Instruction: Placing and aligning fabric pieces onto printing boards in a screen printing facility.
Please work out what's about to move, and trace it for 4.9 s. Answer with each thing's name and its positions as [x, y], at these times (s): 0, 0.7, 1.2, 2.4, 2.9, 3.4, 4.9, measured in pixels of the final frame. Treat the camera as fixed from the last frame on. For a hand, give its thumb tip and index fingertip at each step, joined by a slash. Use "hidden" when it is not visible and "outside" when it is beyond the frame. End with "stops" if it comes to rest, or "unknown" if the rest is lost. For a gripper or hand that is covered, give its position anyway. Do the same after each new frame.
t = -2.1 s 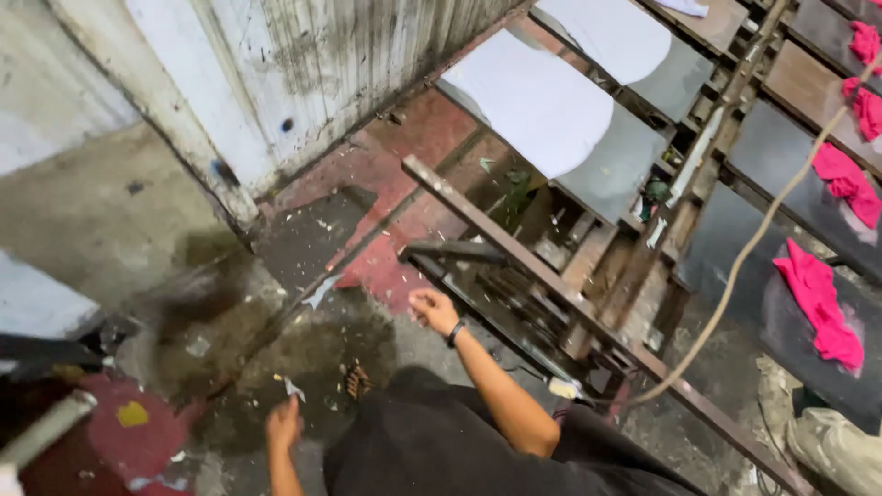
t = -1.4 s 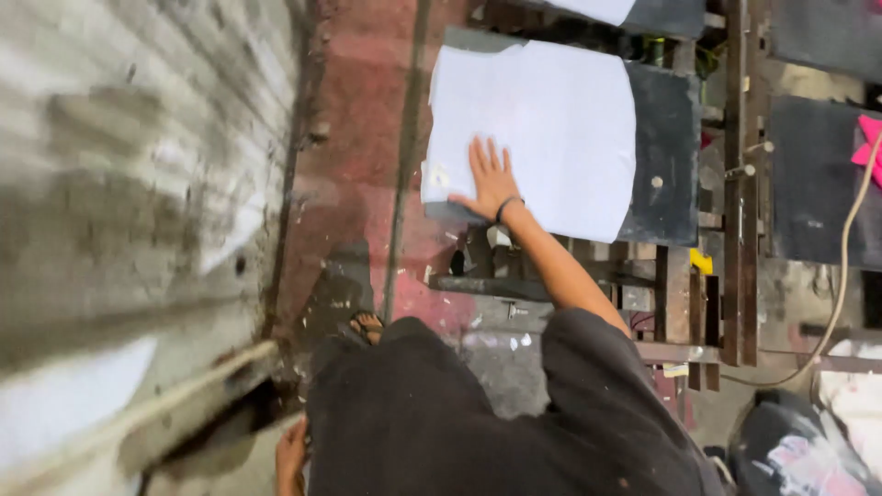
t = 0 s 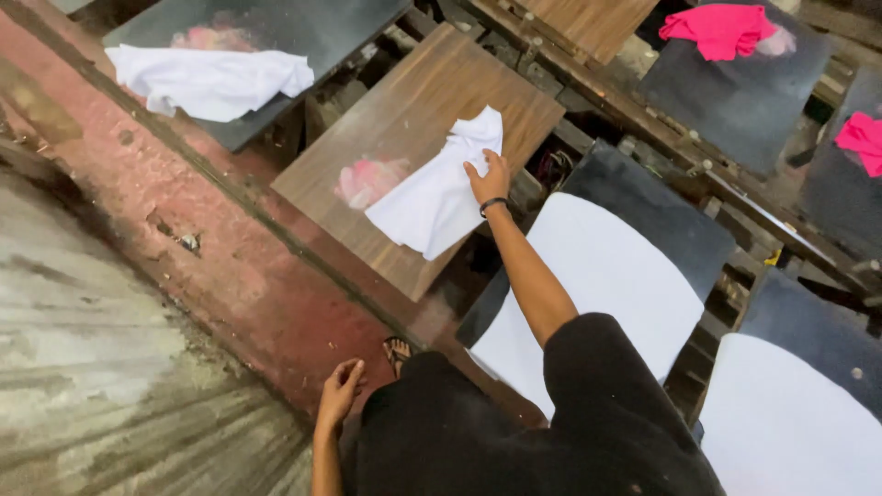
white fabric shirt panel: [441, 190] [287, 129] [335, 44] [342, 74] outside [427, 77] [403, 174]
left hand: [360, 365]/[362, 362] [288, 115]/[325, 32] [289, 11]/[297, 13] [291, 147]/[284, 151] outside [373, 124]/[371, 132] [299, 185]/[294, 194]
right hand: [465, 162]/[482, 149] [360, 83]/[358, 101] [485, 54]/[480, 62] [403, 260]/[414, 249] outside [462, 185]/[468, 197] [440, 300]/[440, 309]

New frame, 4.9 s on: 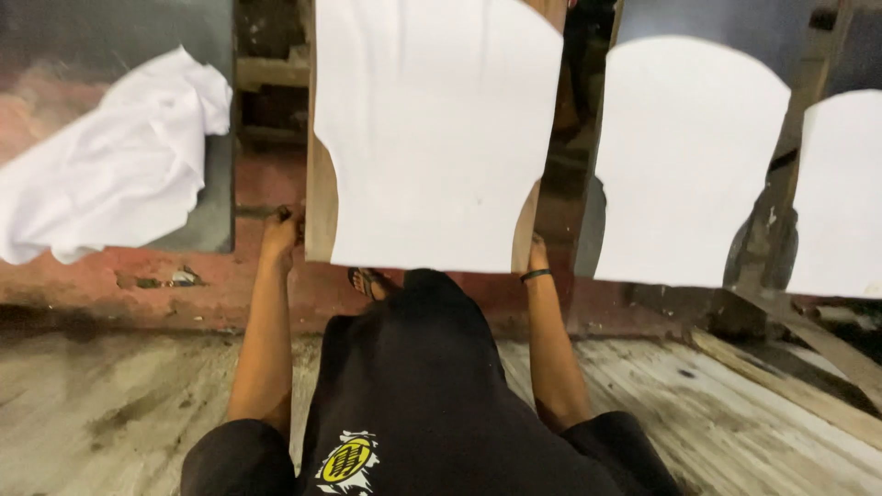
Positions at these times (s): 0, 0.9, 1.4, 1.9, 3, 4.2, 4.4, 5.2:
white fabric shirt panel: [430, 131] [440, 95] [428, 97] [435, 83] [430, 115] stops
white fabric shirt panel: [113, 165] [113, 165] [113, 165] [113, 165] [113, 165] [12, 194] outside outside
left hand: [304, 203]/[299, 209] outside outside outside [246, 319]/[273, 312] outside/[0, 181] outside outside
right hand: [521, 224]/[520, 228] outside/[613, 5] outside outside [323, 365]/[310, 340] outside/[8, 354] outside outside/[22, 293]

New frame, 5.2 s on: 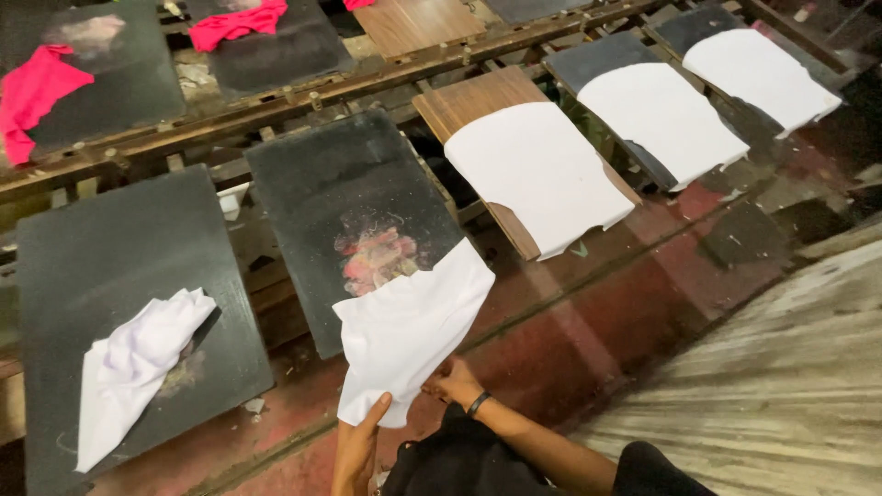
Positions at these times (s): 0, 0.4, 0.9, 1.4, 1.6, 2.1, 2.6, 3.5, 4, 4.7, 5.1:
white fabric shirt panel: [407, 328] [318, 405] [384, 285] [384, 300] [405, 288] [320, 105] [347, 180] [384, 252] [393, 266] [379, 258] [367, 230]
left hand: [389, 392]/[360, 369] [292, 439]/[270, 416] [357, 266]/[334, 256] [398, 370]/[378, 349] [366, 359]/[356, 333] [231, 98]/[244, 103] [315, 255]/[323, 262] [355, 340]/[358, 351] [358, 378]/[356, 385] [285, 213]/[278, 214] [265, 207]/[255, 208]
right hand: [417, 380]/[429, 361] [410, 350]/[402, 348] [432, 314]/[432, 313] [457, 314]/[451, 317] [502, 255]/[496, 267] [405, 38]/[392, 40] [426, 200]/[429, 204] [470, 285]/[474, 290] [487, 312]/[489, 307] [416, 170]/[422, 171] [425, 139]/[428, 142]

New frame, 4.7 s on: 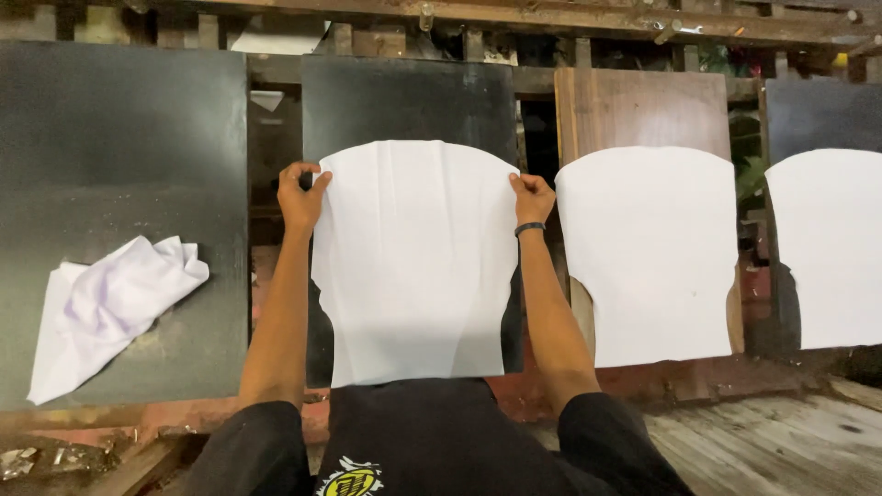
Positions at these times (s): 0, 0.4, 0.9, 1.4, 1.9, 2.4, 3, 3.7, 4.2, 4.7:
white fabric shirt panel: [416, 262] [415, 248] [413, 243] [411, 248] [419, 248] [411, 252] [409, 261] stops
white fabric shirt panel: [110, 306] [110, 306] [110, 306] [110, 306] [110, 306] [110, 306] [110, 306] [110, 306] [110, 299] outside
left hand: [328, 172]/[319, 170] [305, 167]/[291, 168] [301, 157]/[289, 155] [324, 226]/[301, 228] [326, 253]/[310, 256] [324, 260]/[308, 260] [316, 266]/[306, 267] [225, 448]/[221, 448] [46, 435]/[43, 428] outside
right hand: [510, 172]/[517, 175] [543, 161]/[545, 165] [525, 163]/[527, 170] [511, 227]/[521, 225] [522, 213]/[534, 212] [384, 227]/[394, 191] [380, 230]/[390, 190] [292, 482]/[284, 462] [116, 311]/[95, 285] outside

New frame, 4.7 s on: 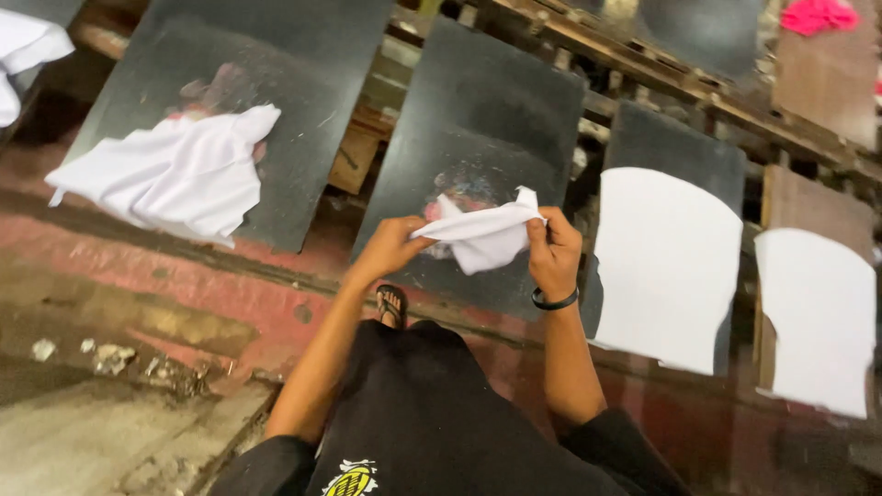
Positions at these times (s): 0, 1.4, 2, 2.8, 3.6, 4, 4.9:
white fabric shirt panel: [482, 231] [475, 290] [488, 214] [497, 123] [464, 234] [460, 239] [471, 190]
left hand: [436, 245]/[433, 240] [416, 268]/[430, 280] [425, 140]/[424, 150] [437, 156]/[426, 162] [388, 267]/[379, 276] [381, 289]/[370, 297] [430, 88]/[423, 79]
right hand: [529, 219]/[520, 224] [526, 320]/[490, 283] [592, 233]/[592, 233] [547, 199]/[540, 203] [515, 304]/[515, 313] [506, 319]/[507, 326] [581, 141]/[580, 148]

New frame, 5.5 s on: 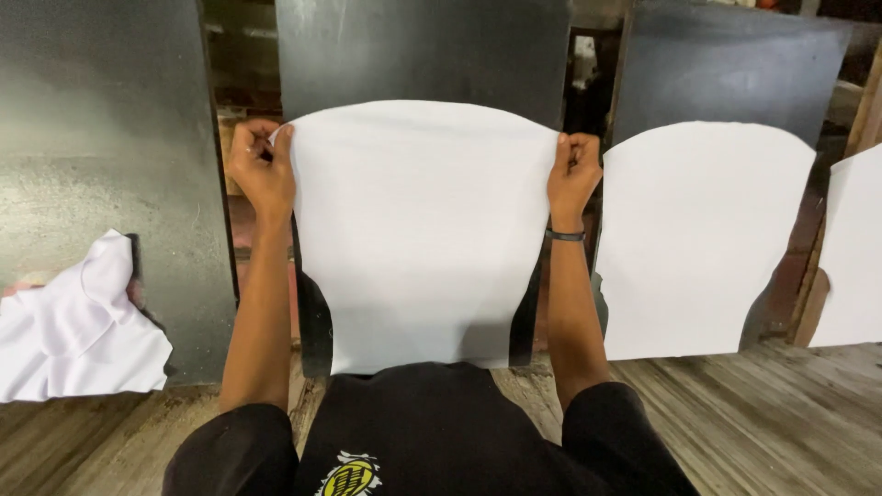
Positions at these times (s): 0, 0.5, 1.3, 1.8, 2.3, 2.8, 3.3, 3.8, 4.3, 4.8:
white fabric shirt panel: [420, 231] [424, 233] [444, 233] stops
white fabric shirt panel: [80, 333] [80, 333] [80, 333] [80, 333] outside outside [66, 334] outside outside [9, 203]
left hand: [285, 124]/[275, 131] [420, 203]/[417, 166] [335, 341]/[332, 334] [90, 372]/[21, 368] outside outside [66, 454]/[92, 403] outside outside outside
right hand: [572, 134]/[572, 144] [461, 205]/[481, 161] [332, 442]/[325, 425] [163, 397]/[203, 350] outside/[95, 419] [169, 461]/[164, 410] [161, 378]/[183, 360] [59, 201]/[40, 172] [67, 79]/[101, 56] [170, 297]/[178, 299]

